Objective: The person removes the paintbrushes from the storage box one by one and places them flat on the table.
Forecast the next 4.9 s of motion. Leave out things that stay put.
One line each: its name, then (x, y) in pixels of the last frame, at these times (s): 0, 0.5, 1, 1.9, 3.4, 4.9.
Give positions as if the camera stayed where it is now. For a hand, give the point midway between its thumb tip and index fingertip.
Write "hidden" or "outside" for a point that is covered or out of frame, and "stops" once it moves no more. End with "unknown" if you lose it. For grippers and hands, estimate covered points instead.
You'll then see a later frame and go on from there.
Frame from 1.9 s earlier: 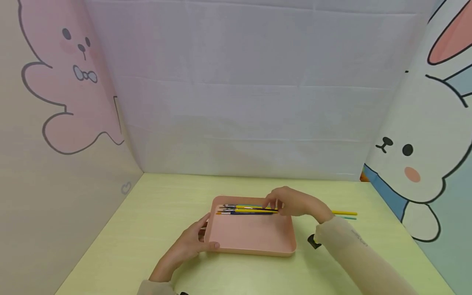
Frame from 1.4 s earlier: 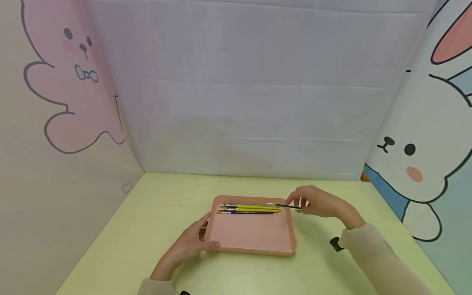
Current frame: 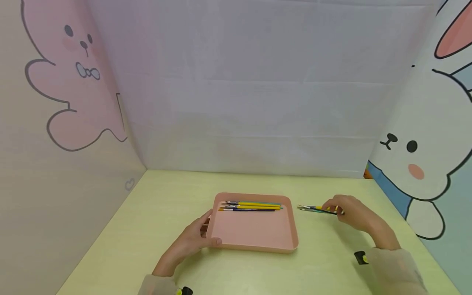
right hand: (329, 212) (331, 214) (330, 215) (331, 215) (305, 211) (248, 210)

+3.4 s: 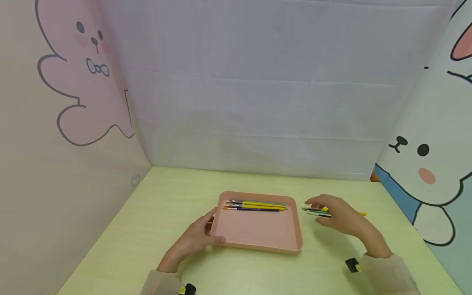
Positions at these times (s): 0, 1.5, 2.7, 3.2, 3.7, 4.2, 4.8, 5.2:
dark blue paintbrush: (254, 210) (254, 210) (253, 213) (253, 215) (254, 214) (264, 207) (284, 205) (307, 208)
right hand: (309, 212) (252, 209) (252, 215) (253, 215) (254, 214) (267, 207) (289, 206) (303, 209)

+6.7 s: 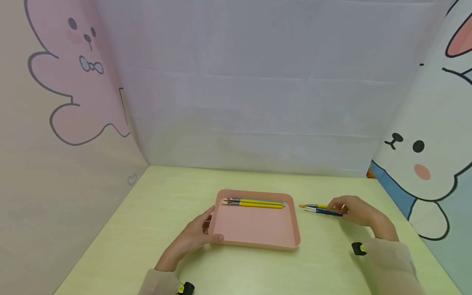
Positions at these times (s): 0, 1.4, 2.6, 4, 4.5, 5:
right hand: (335, 214) (338, 213) (320, 204) (261, 199) (250, 203) (250, 207)

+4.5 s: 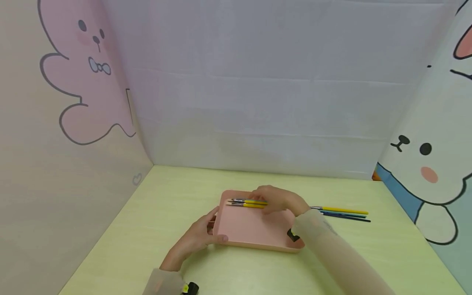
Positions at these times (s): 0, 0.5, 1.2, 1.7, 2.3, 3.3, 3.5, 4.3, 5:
yellow paintbrush: (257, 206) (256, 206) (256, 212) (256, 212) (264, 204) (293, 199) (302, 198) (337, 207) (338, 216)
right hand: (255, 204) (254, 208) (254, 211) (256, 211) (263, 203) (296, 200) (304, 200) (333, 209) (340, 220)

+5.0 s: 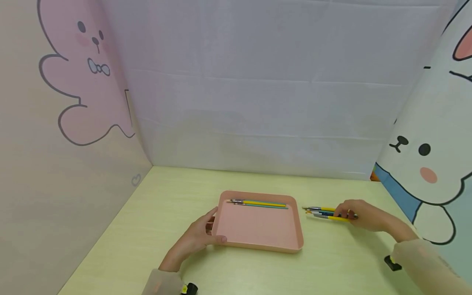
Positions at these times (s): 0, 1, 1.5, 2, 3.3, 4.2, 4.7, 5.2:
right hand: (340, 220) (339, 220) (339, 217) (318, 208) (271, 203) (260, 208) (261, 211) (261, 212)

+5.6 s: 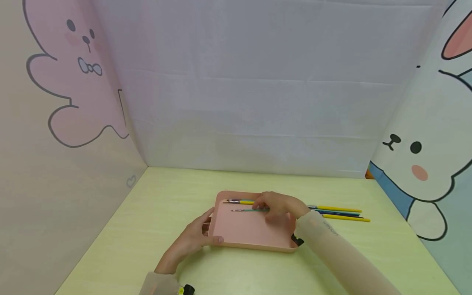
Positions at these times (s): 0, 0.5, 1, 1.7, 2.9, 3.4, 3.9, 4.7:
thin teal paintbrush: (258, 211) (259, 213) (259, 216) (270, 203) (328, 208) (333, 216) stops
right hand: (259, 213) (262, 214) (262, 214) (274, 204) (332, 209) (338, 216) stops

